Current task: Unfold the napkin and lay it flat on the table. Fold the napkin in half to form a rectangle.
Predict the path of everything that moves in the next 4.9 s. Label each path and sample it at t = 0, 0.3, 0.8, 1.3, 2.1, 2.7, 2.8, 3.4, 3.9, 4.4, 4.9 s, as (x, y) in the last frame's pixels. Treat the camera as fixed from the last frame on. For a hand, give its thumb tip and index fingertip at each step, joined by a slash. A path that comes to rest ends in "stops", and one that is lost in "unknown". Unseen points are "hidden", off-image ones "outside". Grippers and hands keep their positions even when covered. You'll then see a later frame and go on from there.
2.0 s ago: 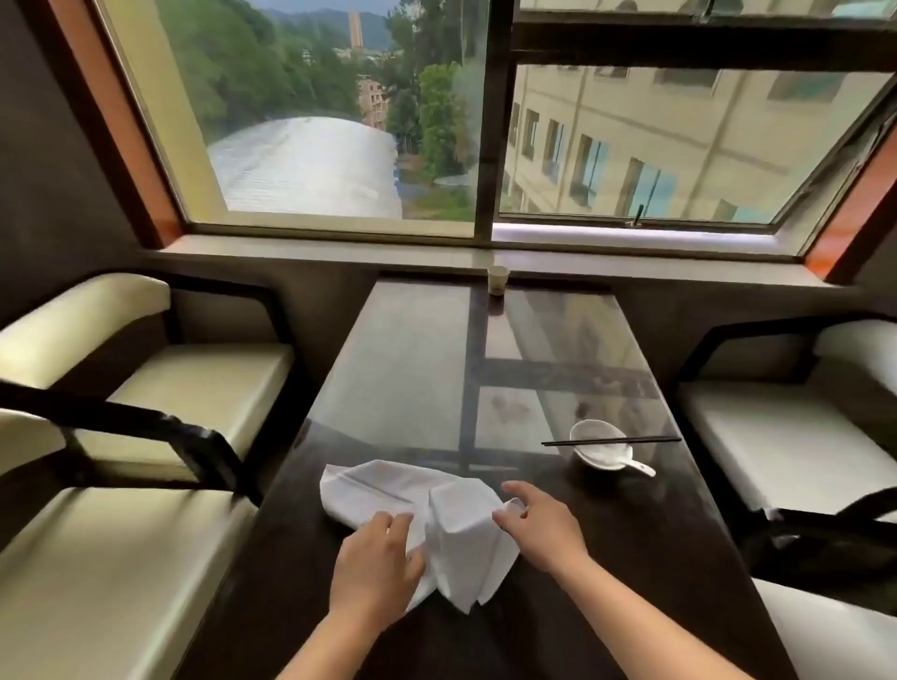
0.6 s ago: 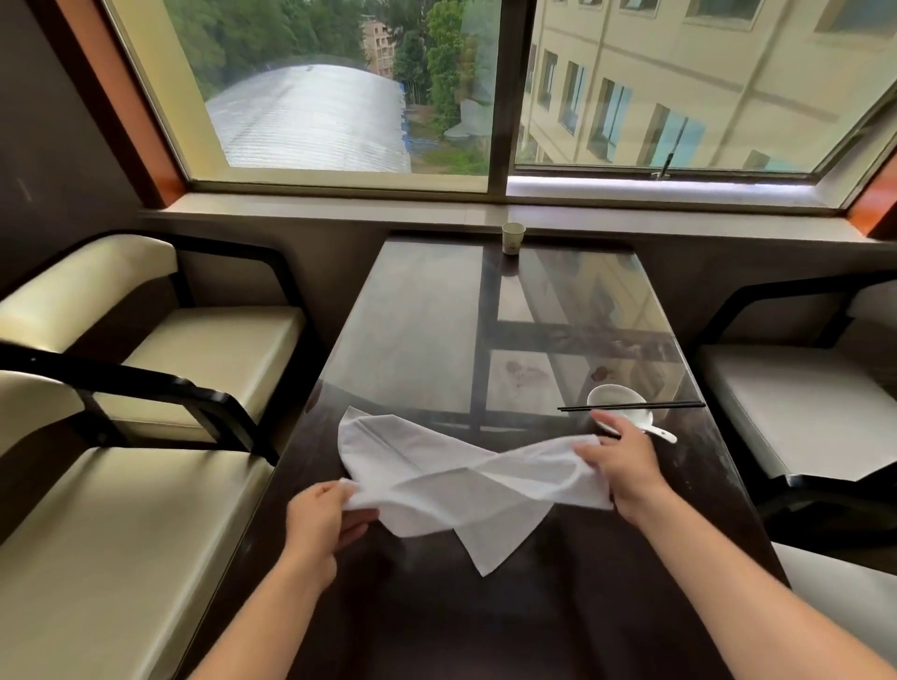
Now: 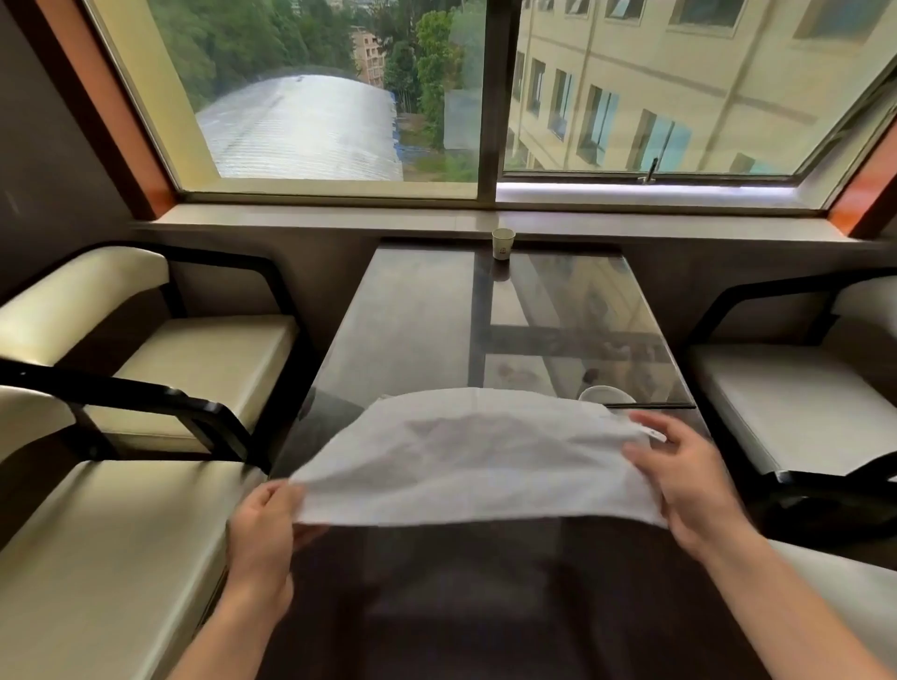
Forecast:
white cloth napkin: (474, 460) (473, 534) (476, 564) (474, 555) (472, 546) (472, 555) stops
left hand: (297, 490)/(308, 489) (303, 615)/(309, 618) outside/(301, 676) (408, 506)/(399, 471) (434, 485)/(419, 444) (422, 533)/(399, 486) (422, 542)/(398, 492) (439, 643)/(414, 573) (388, 677)/(349, 611) outside/(301, 656) outside
right hand: (622, 453)/(626, 417) (624, 588)/(620, 550) (620, 654)/(617, 619) (549, 496)/(548, 467) (517, 491)/(529, 453) (543, 573)/(561, 516) (531, 595)/(546, 530) (500, 675)/(518, 598) outside/(603, 637) outside/(628, 659) outside

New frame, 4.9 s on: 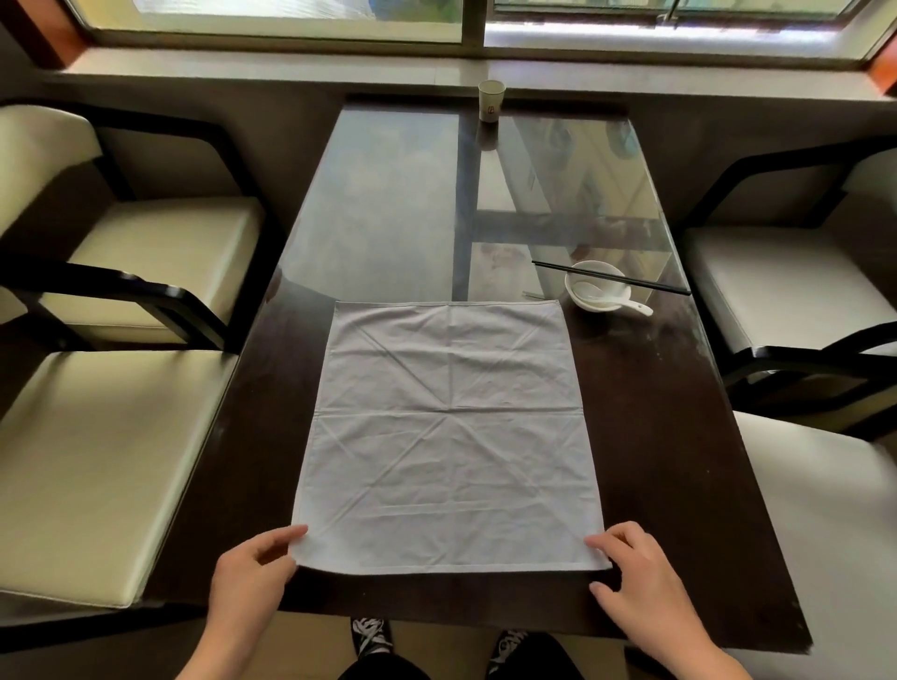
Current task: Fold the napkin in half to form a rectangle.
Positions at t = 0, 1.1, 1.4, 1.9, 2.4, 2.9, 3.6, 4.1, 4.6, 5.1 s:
white cloth napkin: (451, 426) (445, 435) (443, 430) (440, 409) (440, 373) stops
left hand: (289, 568)/(308, 530) (274, 524)/(271, 510) (275, 493)/(272, 487) (276, 411)/(271, 403) (310, 318)/(307, 321) (325, 321)/(323, 323) (320, 325)/(318, 330) (384, 398)/(364, 364) (384, 411)/(353, 373) (365, 418)/(338, 392)
right hand: (591, 582)/(582, 538) (633, 553)/(620, 535) (623, 505)/(614, 499) (590, 389)/(588, 393) (560, 313)/(560, 320) (549, 311)/(551, 318) (547, 313)/(553, 317) (479, 394)/(479, 360) (457, 461)/(469, 400) (567, 426)/(579, 411)

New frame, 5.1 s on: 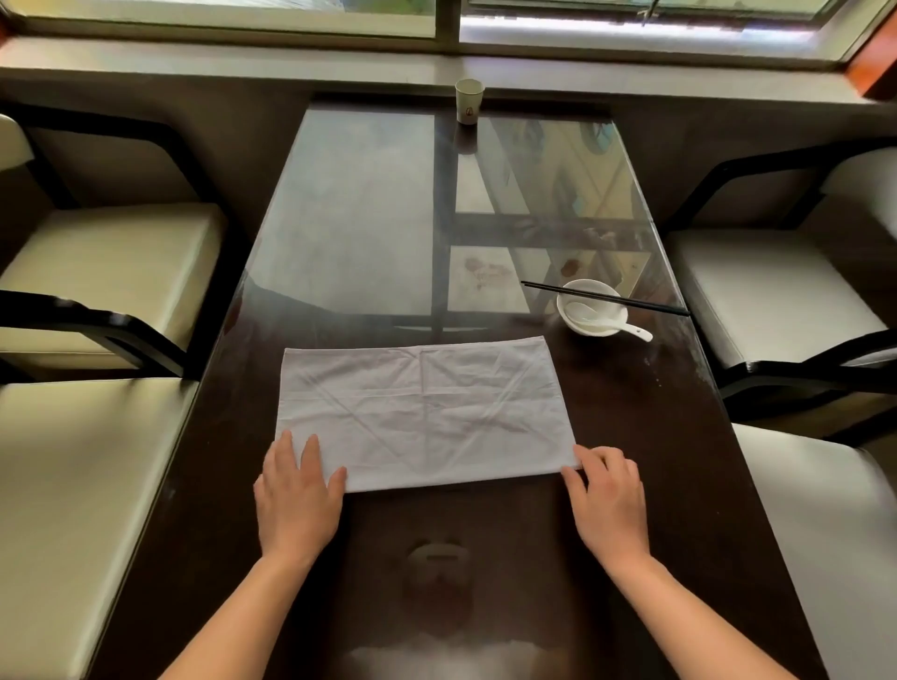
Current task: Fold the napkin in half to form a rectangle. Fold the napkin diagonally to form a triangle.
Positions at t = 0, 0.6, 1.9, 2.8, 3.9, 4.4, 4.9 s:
white cloth napkin: (425, 412) (430, 417) (427, 485) (423, 489) (396, 468) stops
left hand: (341, 470)/(309, 439) (293, 464)/(283, 462) (388, 595)/(391, 552) (438, 592)/(445, 574) (403, 527)/(399, 513) (404, 536)/(403, 521) (404, 538)/(405, 525)
right hand: (566, 470)/(578, 450) (576, 449)/(577, 456) (566, 627)/(549, 606) (542, 576)/(537, 563) (532, 463)/(552, 480) (527, 462)/(527, 457) (531, 465)/(534, 460)

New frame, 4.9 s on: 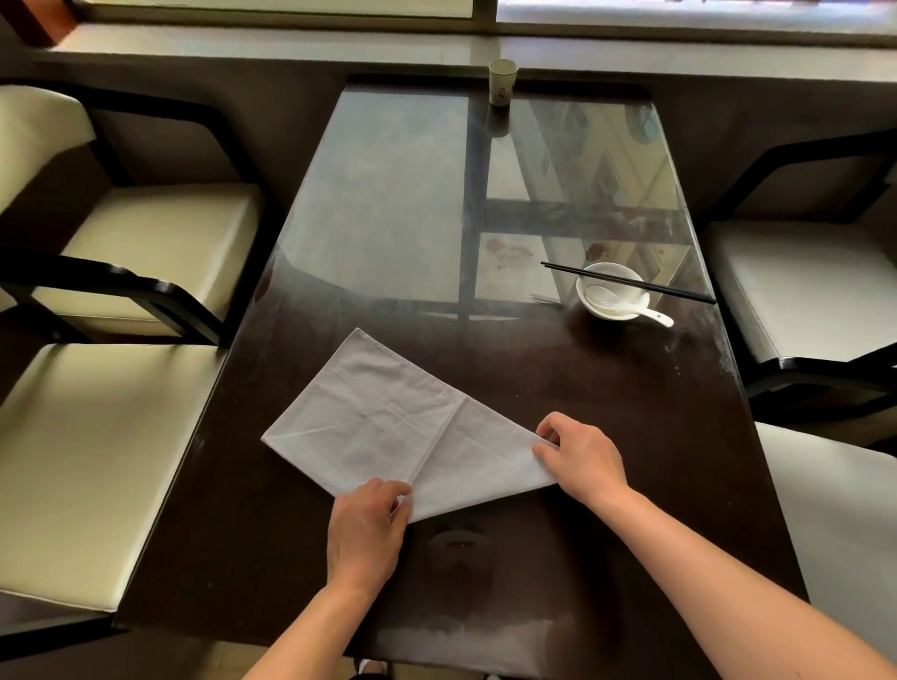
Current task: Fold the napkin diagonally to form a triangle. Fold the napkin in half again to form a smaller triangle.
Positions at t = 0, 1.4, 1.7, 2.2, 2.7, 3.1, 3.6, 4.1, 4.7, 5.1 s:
white cloth napkin: (404, 433) (407, 433) (405, 433) (409, 436) (419, 440) (419, 465) (422, 466) (422, 472) (436, 482) (432, 484)
left hand: (409, 499)/(411, 488) (438, 576)/(415, 511) (439, 576)/(418, 511) (312, 443)/(275, 420) (291, 461)/(294, 469) (314, 527)/(313, 538) (335, 542)/(345, 553) (310, 464)/(280, 454) (323, 501)/(324, 507) (321, 493)/(332, 502)
right hand: (538, 441)/(541, 437) (525, 539)/(554, 465) (567, 509)/(595, 448) (584, 457)/(598, 450) (588, 411)/(589, 401) (557, 401)/(583, 390) (528, 388)/(530, 382) (526, 488)/(528, 480) (524, 481)/(531, 476) (442, 619)/(450, 559)

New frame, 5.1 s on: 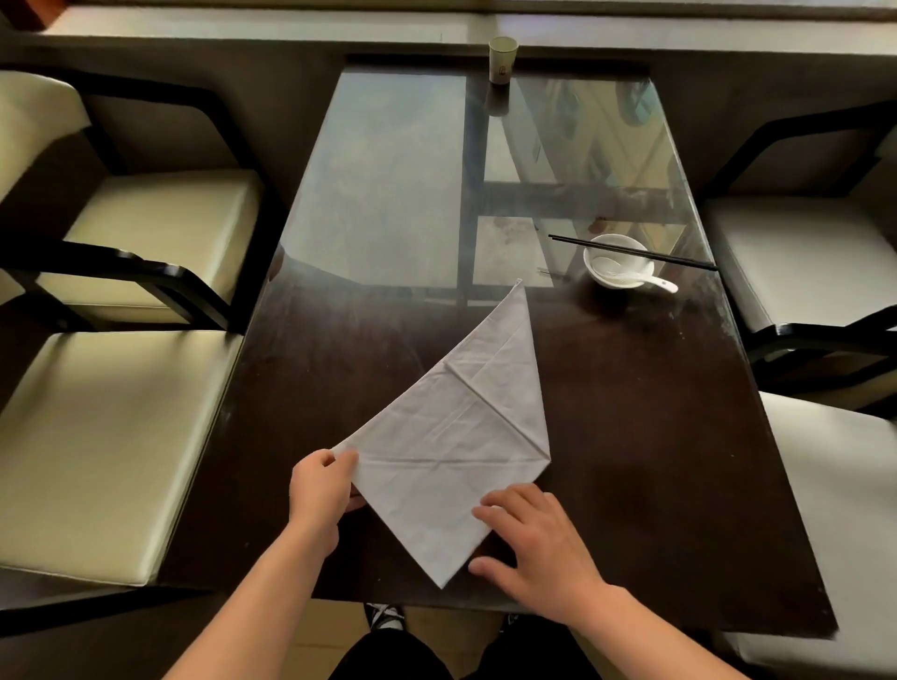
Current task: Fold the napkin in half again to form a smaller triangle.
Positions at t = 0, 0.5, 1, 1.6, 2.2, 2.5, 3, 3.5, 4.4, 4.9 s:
white cloth napkin: (454, 444) (457, 440) (467, 409) (462, 404) (461, 402) (460, 402) (461, 404) (470, 401) stops
left hand: (348, 457)/(358, 465) (357, 462)/(360, 453) (361, 465)/(361, 456) (362, 456)/(360, 440) (358, 452)/(358, 445) (355, 453)/(347, 449) (369, 485)/(372, 450) (407, 489)/(379, 437) (351, 463)/(328, 451) (358, 447)/(340, 448)
right hand: (472, 564)/(476, 511) (480, 528)/(473, 523) (470, 462)/(470, 458) (456, 389)/(465, 400) (455, 383)/(464, 392) (454, 381)/(468, 377) (458, 386)/(464, 386) (445, 480)/(449, 433) (516, 494)/(530, 446) (520, 486)/(533, 435)

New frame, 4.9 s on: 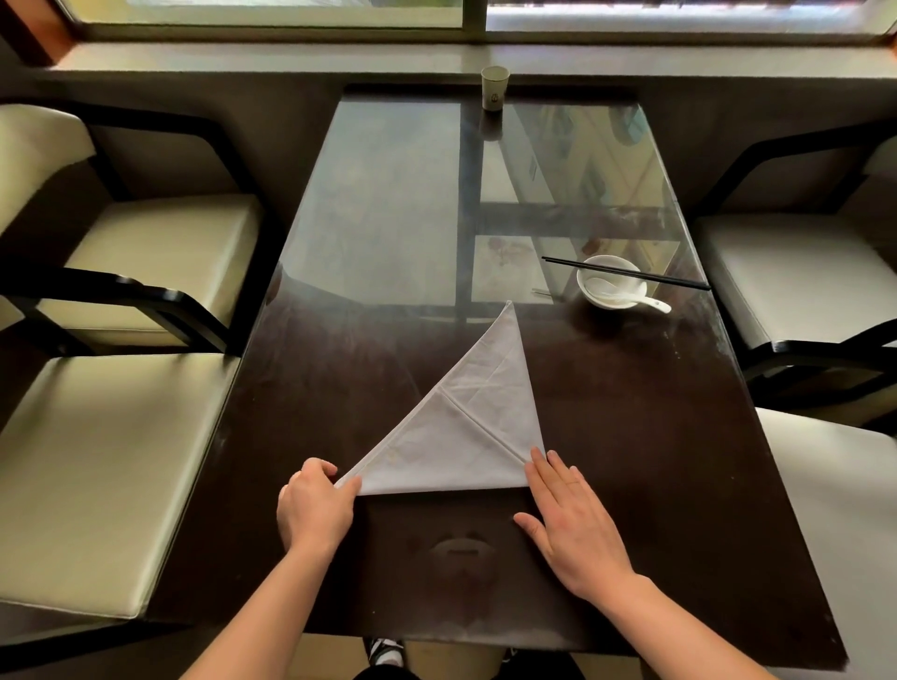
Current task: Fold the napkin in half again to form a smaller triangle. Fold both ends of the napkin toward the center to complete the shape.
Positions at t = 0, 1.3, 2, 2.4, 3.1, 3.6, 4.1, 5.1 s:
white cloth napkin: (464, 428) (456, 407) (463, 390) (473, 396) (472, 406) (479, 415) (505, 436) (484, 434)
left hand: (352, 473)/(335, 474) (342, 386)/(348, 376) (468, 305)/(470, 300) (499, 310)/(497, 311) (413, 449)/(399, 424) (465, 447)/(433, 442) (476, 454)/(466, 447) (530, 523)/(506, 467)
right hand: (517, 512)/(529, 459) (473, 496)/(479, 495) (500, 449)/(497, 448) (502, 444)/(507, 438) (511, 353)/(522, 331) (520, 332)/(517, 332) (587, 409)/(586, 396) (513, 526)/(525, 462)

